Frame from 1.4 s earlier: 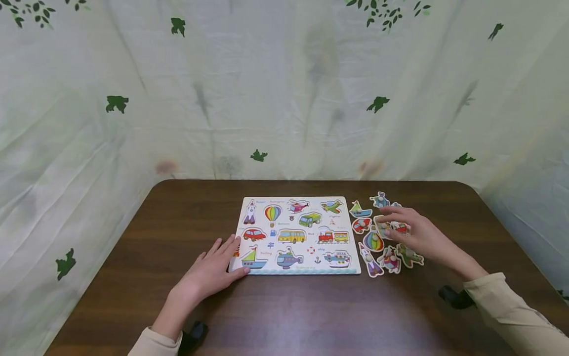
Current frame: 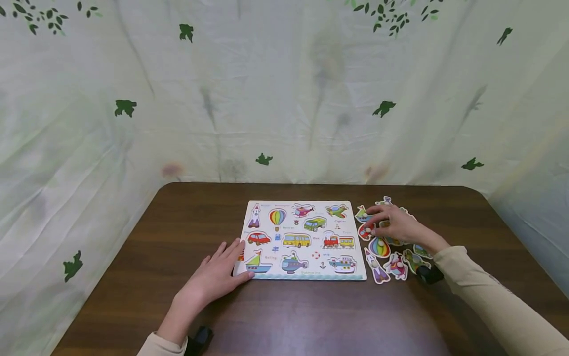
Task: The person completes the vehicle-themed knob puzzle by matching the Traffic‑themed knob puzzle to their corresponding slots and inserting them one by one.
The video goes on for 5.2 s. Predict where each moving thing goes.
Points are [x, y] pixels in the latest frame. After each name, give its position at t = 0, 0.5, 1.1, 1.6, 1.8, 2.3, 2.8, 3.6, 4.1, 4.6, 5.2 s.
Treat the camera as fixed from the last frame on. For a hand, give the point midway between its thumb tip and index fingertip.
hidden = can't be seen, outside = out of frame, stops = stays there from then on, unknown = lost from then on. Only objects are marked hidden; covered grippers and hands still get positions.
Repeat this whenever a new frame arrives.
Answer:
red car puzzle piece: [366, 231] [367, 231] [365, 228] [351, 222] [342, 222] [324, 223] [304, 225] [278, 228] [262, 235] [255, 239] [255, 237]
right hand: [360, 231] [359, 232] [360, 227] [344, 224] [336, 223] [318, 224] [299, 227] [271, 230] [257, 234] [249, 238] [249, 239]

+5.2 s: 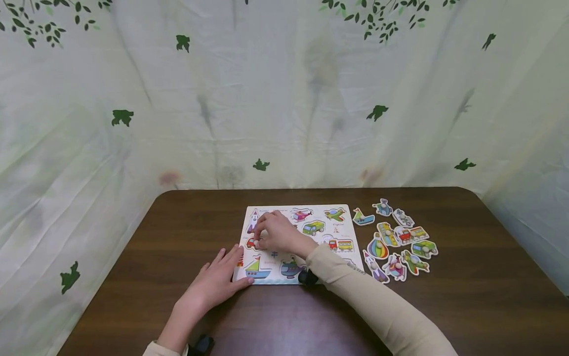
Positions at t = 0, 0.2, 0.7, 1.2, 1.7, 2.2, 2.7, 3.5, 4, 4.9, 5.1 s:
right hand: [248, 244] [249, 245] [252, 242] [259, 236] [284, 232] [311, 238] [336, 249] [363, 263] [366, 268] [363, 262] [357, 259]

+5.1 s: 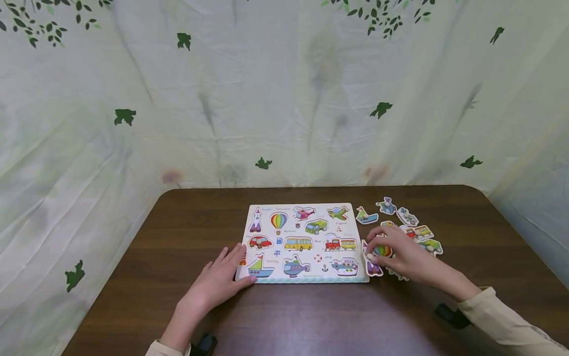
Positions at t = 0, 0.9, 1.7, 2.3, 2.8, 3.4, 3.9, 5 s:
purple and white rocket puzzle piece: [371, 259] [338, 245] [309, 228] [295, 218] [279, 214] [268, 212] [259, 213] [255, 221]
right hand: [360, 258] [327, 244] [300, 228] [285, 218] [271, 214] [258, 212] [252, 213] [248, 219]

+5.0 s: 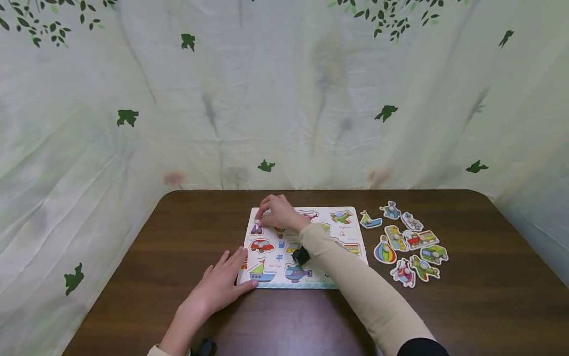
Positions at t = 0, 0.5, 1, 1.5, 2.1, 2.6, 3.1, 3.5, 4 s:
right hand: [250, 221] [251, 218] [257, 215] [270, 216] [296, 216] [319, 212] [338, 212] [351, 213] [364, 216]

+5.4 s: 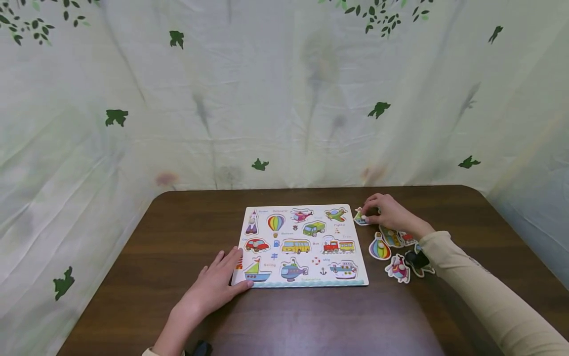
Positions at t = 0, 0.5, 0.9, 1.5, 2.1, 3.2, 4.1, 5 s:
sailboat puzzle piece: [363, 218] [360, 217] [356, 219] [344, 224] [330, 231] [291, 251] [266, 262] [256, 272]
right hand: [355, 218] [354, 218] [350, 220] [338, 226] [322, 233] [286, 251] [260, 263] [248, 273]

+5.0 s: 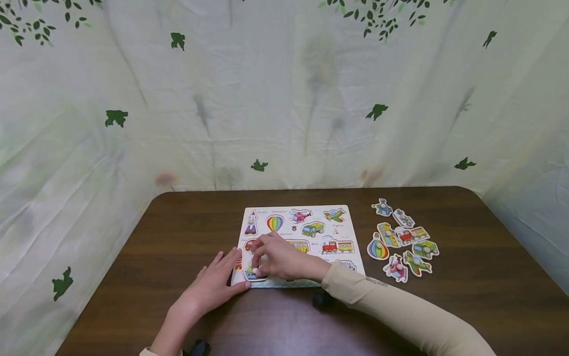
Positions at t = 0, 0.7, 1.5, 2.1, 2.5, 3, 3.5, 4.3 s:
right hand: [247, 273] [245, 273] [255, 258] [284, 251] [303, 257] [333, 255] [365, 251] [370, 247]

